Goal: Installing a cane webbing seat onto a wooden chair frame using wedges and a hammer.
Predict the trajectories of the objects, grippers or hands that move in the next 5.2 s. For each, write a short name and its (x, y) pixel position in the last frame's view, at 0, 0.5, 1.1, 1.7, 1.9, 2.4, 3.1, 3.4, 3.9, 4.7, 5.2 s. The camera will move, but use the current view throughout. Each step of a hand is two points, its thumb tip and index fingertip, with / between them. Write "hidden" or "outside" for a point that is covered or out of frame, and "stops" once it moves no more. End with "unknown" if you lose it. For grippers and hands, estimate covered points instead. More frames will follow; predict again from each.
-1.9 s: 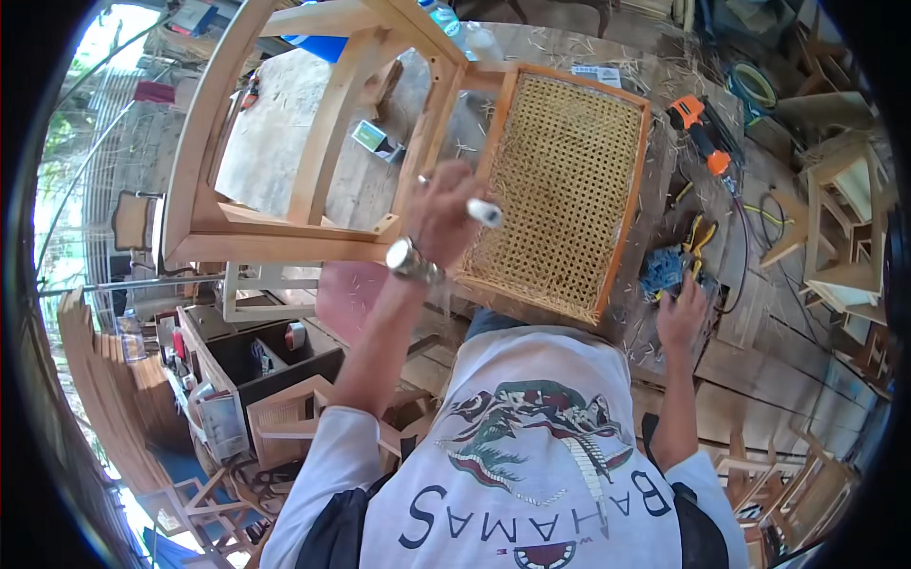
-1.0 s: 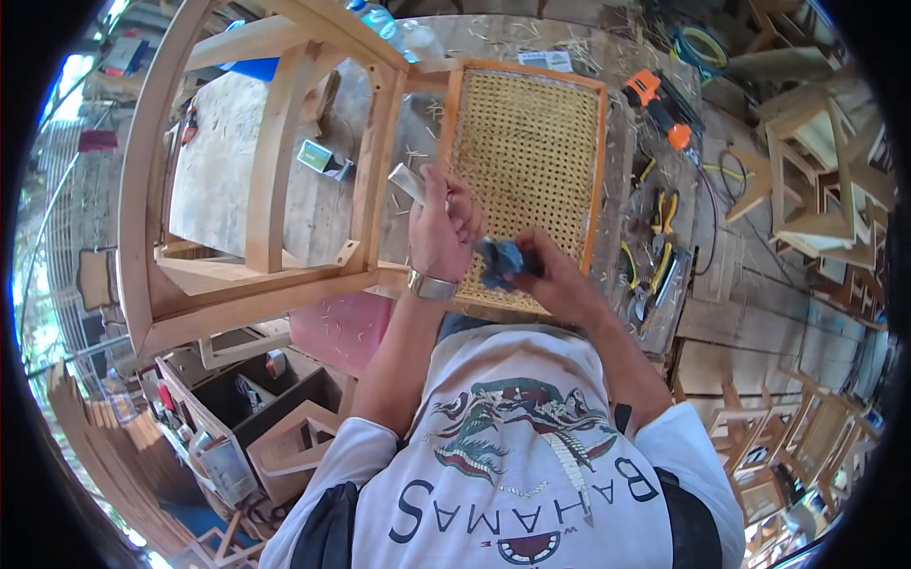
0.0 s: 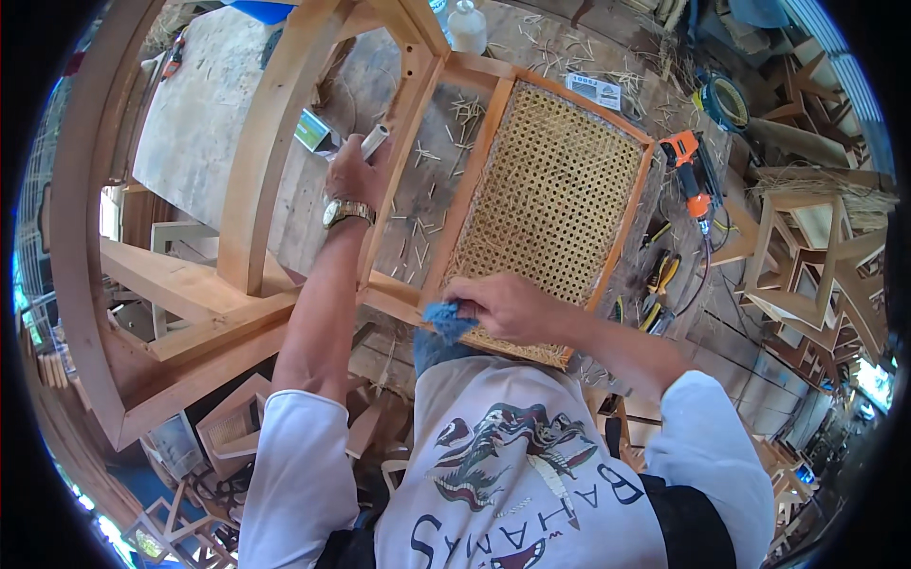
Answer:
blue cloth: (450, 320) (431, 360) (434, 357) (541, 144) (425, 337) (462, 229) (435, 271) (488, 156) (436, 350) (429, 354) (484, 149)
left hand: (388, 134)/(365, 146) (401, 139)/(365, 154) (403, 142)/(368, 150) (402, 139)/(366, 149) (401, 140)/(364, 149) (407, 139)/(367, 150) (404, 140)/(365, 151) stops
right hand: (473, 312)/(449, 303) (453, 342)/(438, 341) (440, 368)/(419, 350) (534, 155)/(553, 127) (440, 318)/(421, 310) (465, 244)/(457, 235) (462, 274)/(441, 253) (503, 168)/(488, 158) (436, 341)/(427, 325) (437, 354)/(417, 337) (493, 162)/(474, 154)

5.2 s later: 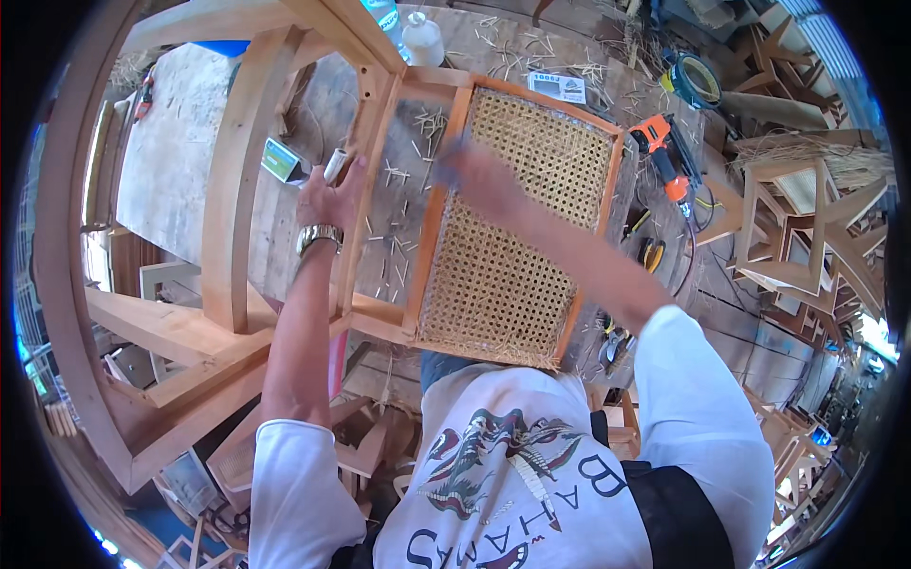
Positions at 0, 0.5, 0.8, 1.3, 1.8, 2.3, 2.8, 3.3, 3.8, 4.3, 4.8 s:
blue cloth: (450, 162) (514, 171) (577, 77) (581, 122) (588, 129) (594, 136) (366, 120) (546, 83) (419, 359) (400, 378) (489, 338)
left hand: (363, 162)/(332, 183) (363, 164)/(332, 181) (362, 162)/(331, 181) (361, 161)/(330, 180) (362, 162)/(330, 181) (364, 161)/(331, 177) (359, 163)/(331, 177) (364, 158)/(330, 178) (365, 159)/(329, 175) (365, 157)/(329, 169) (364, 149)/(326, 159)
right hand: (461, 174)/(440, 169) (539, 193)/(530, 185) (599, 115)/(581, 77) (596, 126)/(587, 115) (644, 169)/(644, 168) (594, 147)/(598, 133) (382, 142)/(362, 107) (564, 97)/(565, 81) (450, 353)/(415, 341) (424, 385)/(404, 372) (497, 360)/(486, 335)

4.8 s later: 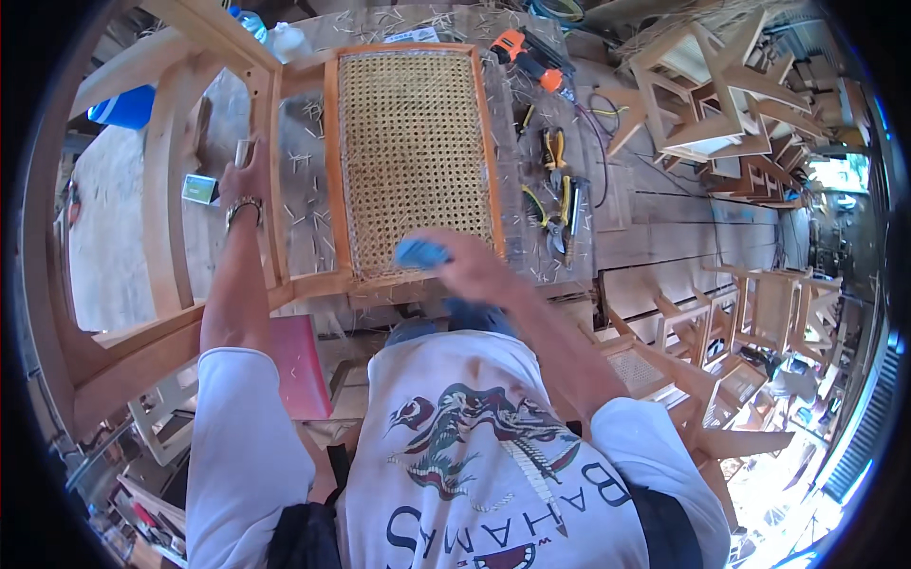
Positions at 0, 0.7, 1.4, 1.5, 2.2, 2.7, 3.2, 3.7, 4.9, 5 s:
blue cloth: (421, 253) (492, 196) (516, 260) (521, 249) (357, 281) (515, 254) (535, 155) (558, 148) stops
white-handled chisel: (242, 154) (239, 164) (241, 156) (242, 154) (243, 151) (240, 153) (232, 162) (218, 157) (451, 208) (473, 206)
metal claw hammer: (575, 208) (575, 208) (575, 208) (575, 208) (575, 208) (575, 208) (575, 208) (572, 214) (540, 292) (548, 302)
left hand: (264, 142)/(237, 170) (263, 149)/(243, 178) (262, 141)/(239, 173) (262, 141)/(238, 173) (266, 137)/(238, 169) (264, 139)/(238, 165) (246, 150)/(226, 175) (232, 155)/(213, 166) (464, 210)/(455, 199) (487, 212)/(479, 198)
right hand: (432, 261)/(410, 239) (515, 188)/(499, 193) (528, 265)/(513, 262) (537, 250)/(518, 245) (392, 298)/(356, 286) (536, 263)/(525, 253) (562, 160)/(573, 151) (568, 210)/(575, 215) (542, 306)/(535, 314) (550, 319)/(543, 329)

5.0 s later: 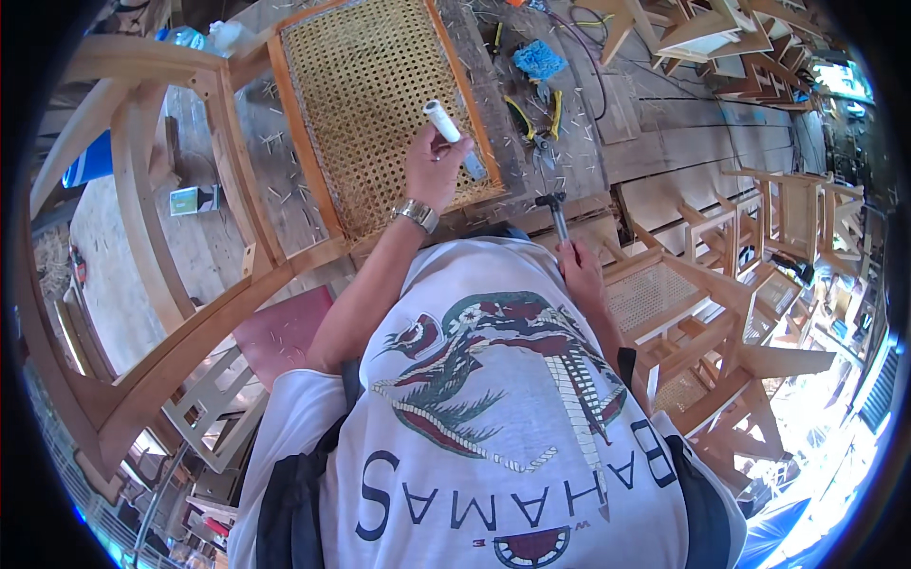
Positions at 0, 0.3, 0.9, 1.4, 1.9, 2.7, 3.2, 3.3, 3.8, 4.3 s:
white-handled chisel: (453, 137) (464, 128) (457, 132) (460, 143) (500, 147) (492, 145) (471, 140) (479, 142) (504, 153) (499, 158)
metal claw hammer: (559, 223) (593, 216) (591, 209) (585, 199) (665, 134) (579, 164) (599, 171) (593, 170) (577, 141) (575, 146)
left hand: (469, 139)/(458, 127) (485, 138)/(471, 126) (474, 135)/(463, 128) (481, 153)/(466, 142) (506, 167)/(495, 148) (497, 165)/(483, 149) (484, 157)/(471, 144) (491, 162)/(479, 148) (511, 171)/(498, 158) (501, 175)/(491, 161)
right hand: (565, 242)/(561, 253) (593, 236)/(585, 246) (594, 229)/(587, 238) (591, 220)/(586, 225) (645, 166)/(645, 127) (595, 200)/(597, 173) (611, 210)/(610, 190) (607, 208)/(605, 186) (604, 186)/(600, 148) (599, 184)/(599, 148)

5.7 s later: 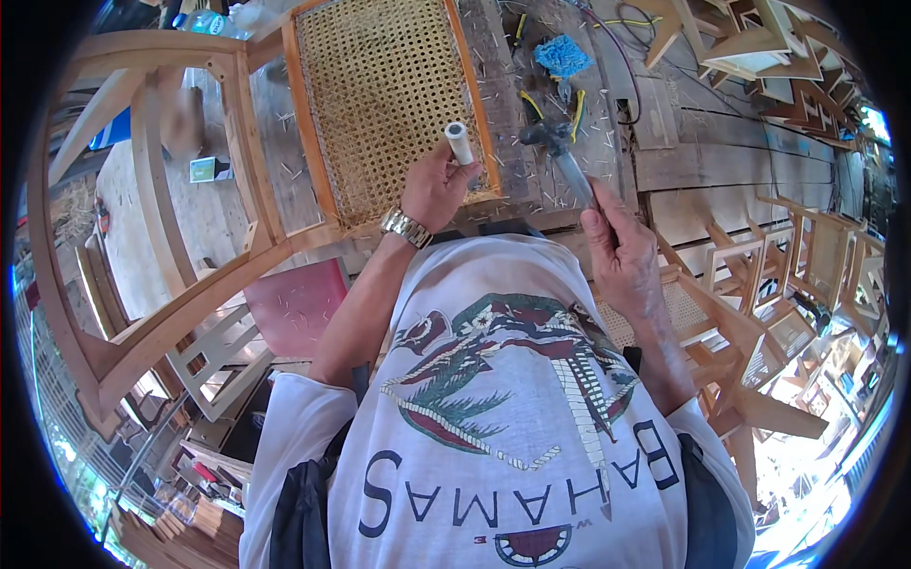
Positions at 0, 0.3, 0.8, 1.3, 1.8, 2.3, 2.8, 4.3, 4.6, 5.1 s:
white-handled chisel: (463, 148) (480, 161) (474, 152) (460, 155) (473, 171) (420, 153) (468, 173) (466, 160) (463, 173) (402, 158)
metal claw hammer: (571, 169) (599, 163) (545, 178) (558, 180) (511, 185) (548, 197) (605, 217) (486, 224) (498, 194) (560, 161)
left hand: (475, 165)/(466, 153) (490, 181)/(481, 159) (478, 174)/(473, 154) (471, 172)/(462, 162) (478, 183)/(475, 168) (438, 163)/(431, 153) (473, 190)/(466, 173) (463, 184)/(460, 172) (467, 191)/(461, 176) (425, 168)/(421, 158)
right hand: (589, 213)/(592, 176) (601, 221)/(611, 169) (569, 217)/(571, 175) (578, 221)/(580, 180) (555, 217)/(558, 167) (562, 240)/(565, 206) (560, 244)/(568, 187) (522, 256)/(516, 207) (531, 236)/(533, 185) (569, 211)/(575, 170)

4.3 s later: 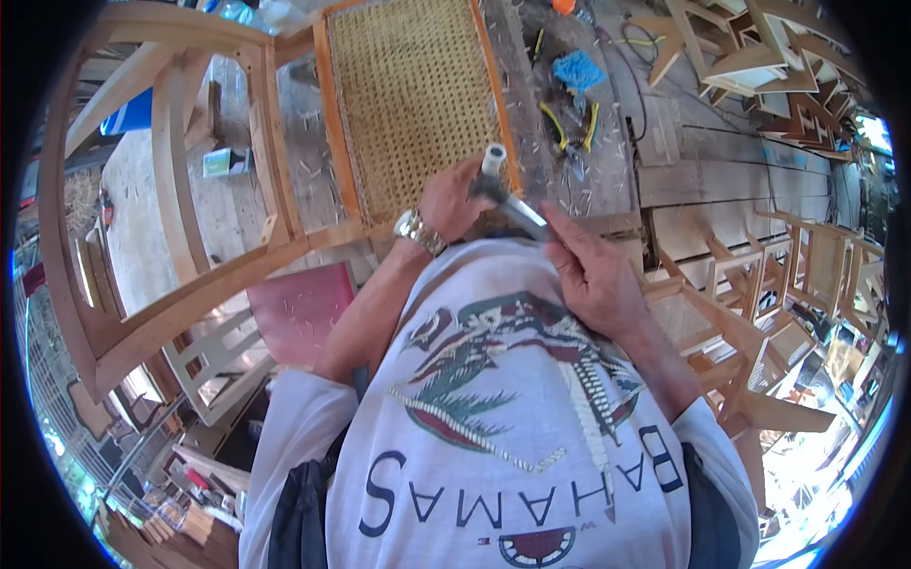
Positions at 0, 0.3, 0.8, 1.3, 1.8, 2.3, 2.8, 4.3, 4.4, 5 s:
white-handled chisel: (492, 162) (489, 174) (431, 156) (447, 163) (468, 174) (482, 180) (441, 168) (462, 179) (466, 180) (413, 161)
metal claw hammer: (522, 215) (535, 186) (590, 159) (563, 168) (593, 166) (529, 190) (555, 185) (567, 172) (568, 201) (557, 184)
left hand: (489, 185)/(487, 173) (492, 192)/(487, 177) (454, 168)/(449, 158) (464, 179)/(459, 168) (480, 191)/(472, 180) (485, 194)/(481, 177) (456, 184)/(453, 171) (468, 197)/(461, 184) (471, 198)/(463, 184) (433, 176)/(430, 163)
right hand: (556, 246)/(551, 199) (564, 228)/(568, 179) (598, 205)/(602, 168) (585, 216)/(585, 176) (597, 227)/(603, 173) (558, 230)/(558, 184) (572, 224)/(575, 186) (572, 233)/(580, 179) (552, 239)/(557, 186) (569, 230)/(572, 189)

